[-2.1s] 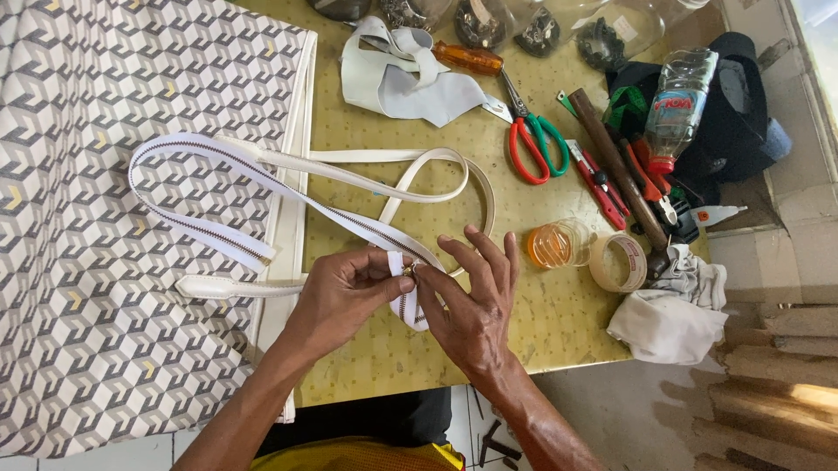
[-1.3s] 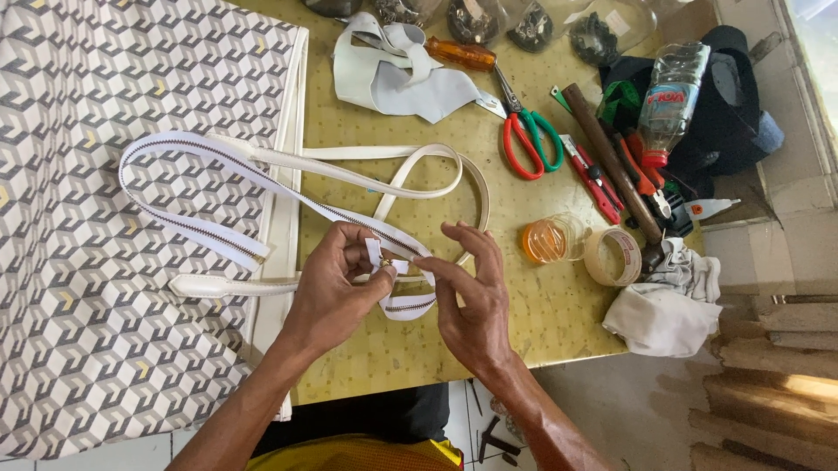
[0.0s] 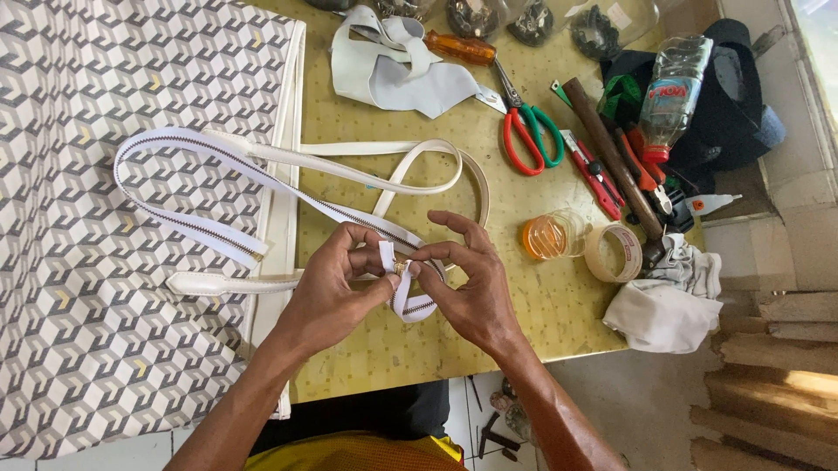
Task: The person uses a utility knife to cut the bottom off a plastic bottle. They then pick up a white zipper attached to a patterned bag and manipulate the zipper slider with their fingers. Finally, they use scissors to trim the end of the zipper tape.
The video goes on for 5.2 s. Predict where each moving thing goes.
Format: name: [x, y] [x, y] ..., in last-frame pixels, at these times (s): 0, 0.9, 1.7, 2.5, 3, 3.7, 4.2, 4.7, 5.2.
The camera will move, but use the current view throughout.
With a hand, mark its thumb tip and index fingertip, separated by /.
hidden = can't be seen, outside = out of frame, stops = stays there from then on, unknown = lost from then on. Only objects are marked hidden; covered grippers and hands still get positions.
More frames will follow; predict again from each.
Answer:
left hand: [394, 286]/[385, 249] [401, 300]/[404, 305] [396, 263]/[368, 236] [405, 272]/[380, 244] [398, 262]/[385, 246] [402, 267]/[393, 248] [405, 278]/[396, 247] [405, 278]/[404, 250] [407, 281]/[412, 255]
right hand: [415, 265]/[413, 259] [420, 286]/[426, 301] [435, 265]/[433, 257] [422, 253]/[416, 250] [415, 269]/[414, 253] [412, 264]/[421, 264] [415, 260]/[417, 258] [418, 264]/[415, 263] [414, 278]/[415, 262]

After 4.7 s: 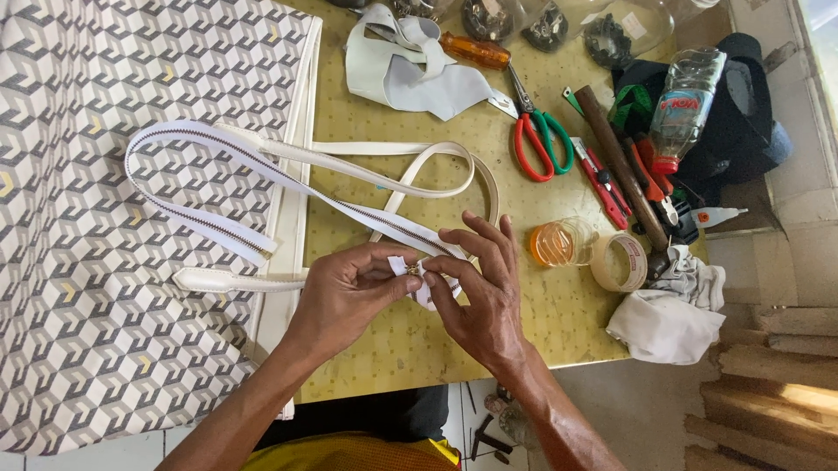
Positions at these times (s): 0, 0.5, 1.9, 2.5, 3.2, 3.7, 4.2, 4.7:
left hand: [414, 283]/[414, 255] [416, 286]/[422, 260] [413, 288]/[415, 266] [415, 283]/[413, 257] [407, 277]/[394, 241] [399, 275]/[384, 242] stops
right hand: [428, 269]/[426, 268] [423, 284]/[426, 268] [428, 271]/[430, 272] [426, 271]/[425, 274] [447, 282]/[411, 270] [468, 270]/[456, 250] [457, 270]/[461, 249] [452, 271]/[456, 251]

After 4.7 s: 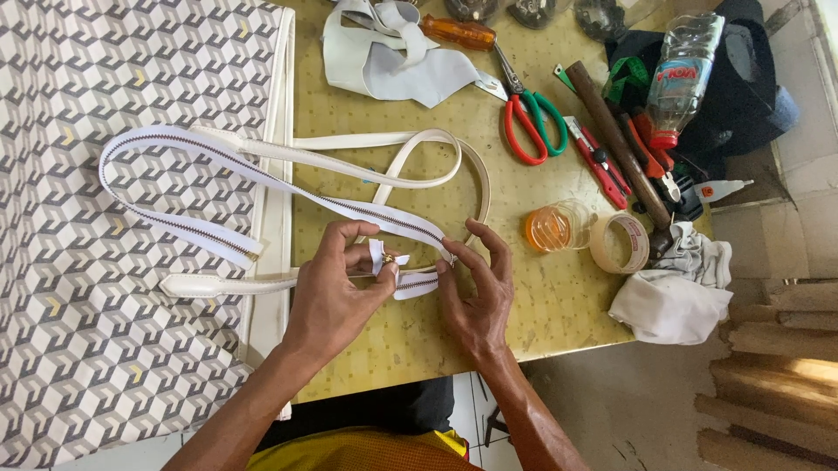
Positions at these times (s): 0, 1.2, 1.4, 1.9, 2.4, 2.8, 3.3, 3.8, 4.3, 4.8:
left hand: [390, 274]/[376, 232] [391, 273]/[379, 235] [392, 273]/[378, 232] [394, 269]/[376, 229] [403, 279]/[385, 233] [405, 284]/[382, 218] [414, 278]/[404, 244] [389, 255]/[392, 236] [387, 249]/[391, 236] [402, 247]/[403, 233]
right hand: [443, 261]/[446, 241] [413, 258]/[412, 244] [404, 258]/[401, 249] [420, 260]/[421, 232] [416, 245]/[412, 251] [395, 256]/[400, 253] [413, 247]/[415, 248] [394, 284]/[406, 265] [405, 262]/[409, 258] [426, 249]/[430, 251]

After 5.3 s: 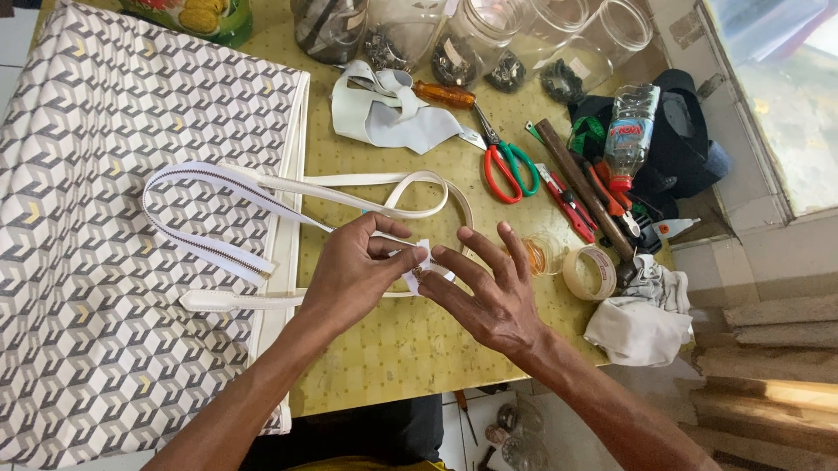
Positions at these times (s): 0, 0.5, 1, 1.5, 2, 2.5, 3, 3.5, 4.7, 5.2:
white zipper with metal teeth: [272, 204] [275, 200] [282, 199] [302, 182] [279, 167] [278, 171] [279, 176] [313, 183] [283, 173] [277, 178]
left hand: [424, 254]/[410, 236] [404, 251]/[409, 241] [405, 259]/[419, 270] [364, 258]/[373, 246] [383, 193]/[393, 194] [410, 248]/[415, 252] [403, 256]/[392, 263] [402, 255]/[404, 255] [400, 240]/[404, 246] [397, 243]/[402, 247]
right hand: [420, 287]/[422, 280] [435, 290]/[440, 286] [473, 293]/[481, 260] [500, 304]/[511, 276] [493, 286]/[499, 263] [489, 267]/[504, 241] [513, 308]/[523, 287] [519, 311]/[529, 288] [626, 329]/[636, 318] [627, 325]/[628, 318]

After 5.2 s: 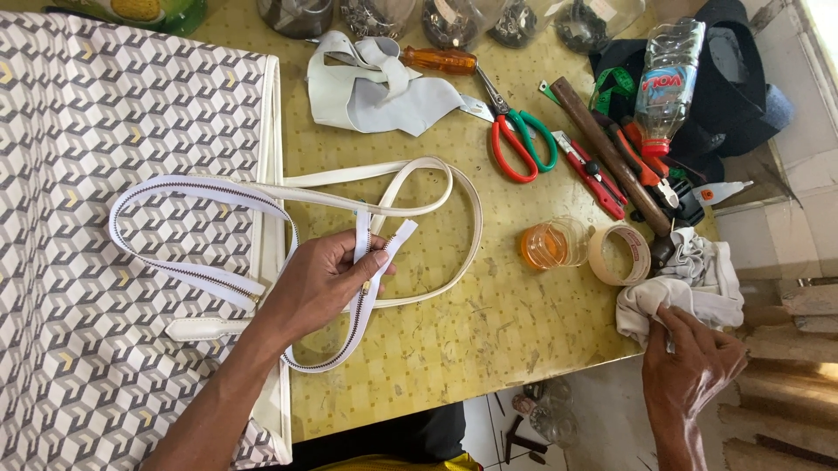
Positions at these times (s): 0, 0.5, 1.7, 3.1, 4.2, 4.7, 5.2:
white zipper with metal teeth: [240, 195] [237, 194] [240, 194] [206, 187] stops
scissors with red and green handles: [511, 123] [511, 123] [511, 123] [557, 244] [437, 309] stops
crumpled white rag: [672, 307] [673, 310] [665, 311] [645, 315] stops
left hand: [386, 254]/[394, 255] [384, 254]/[391, 258] [387, 255]/[394, 252] [355, 235]/[371, 246] [367, 251]/[382, 259] [367, 252]/[383, 261] [371, 256]/[384, 267]
right hand: [661, 312]/[661, 307] [666, 326]/[660, 312] [676, 299]/[672, 283] [556, 255]/[532, 254] [431, 333]/[431, 330] [425, 341]/[435, 318] [432, 336]/[432, 329]

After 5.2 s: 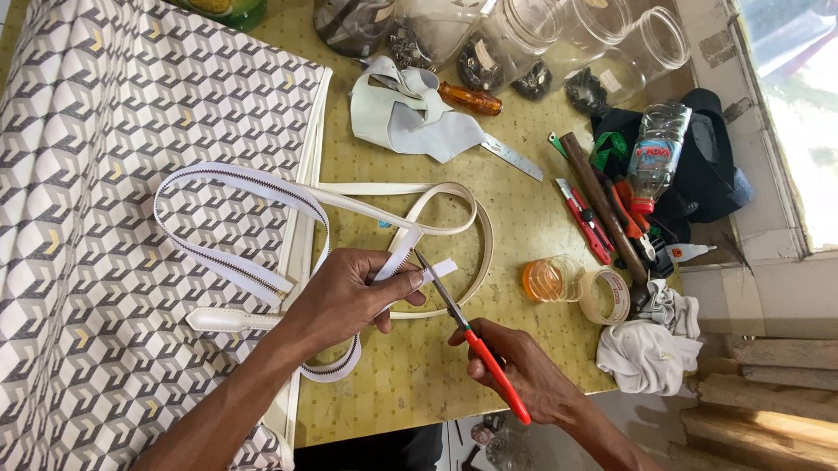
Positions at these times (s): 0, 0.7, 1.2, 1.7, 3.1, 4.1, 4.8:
scissors with red and green handles: [471, 335] [471, 341] [471, 344] [467, 350] [486, 352] stops
left hand: [422, 276]/[427, 287] [421, 274]/[423, 279] [425, 280]/[425, 288] [428, 287]/[428, 290] [427, 287]/[433, 310] [430, 296]/[440, 316] [430, 298]/[441, 321]
right hand: [468, 357]/[452, 351] [466, 356]/[451, 366] [465, 358]/[450, 371] [458, 365]/[445, 377] [479, 370]/[463, 373] [470, 365]/[461, 377] [480, 369]/[457, 377]

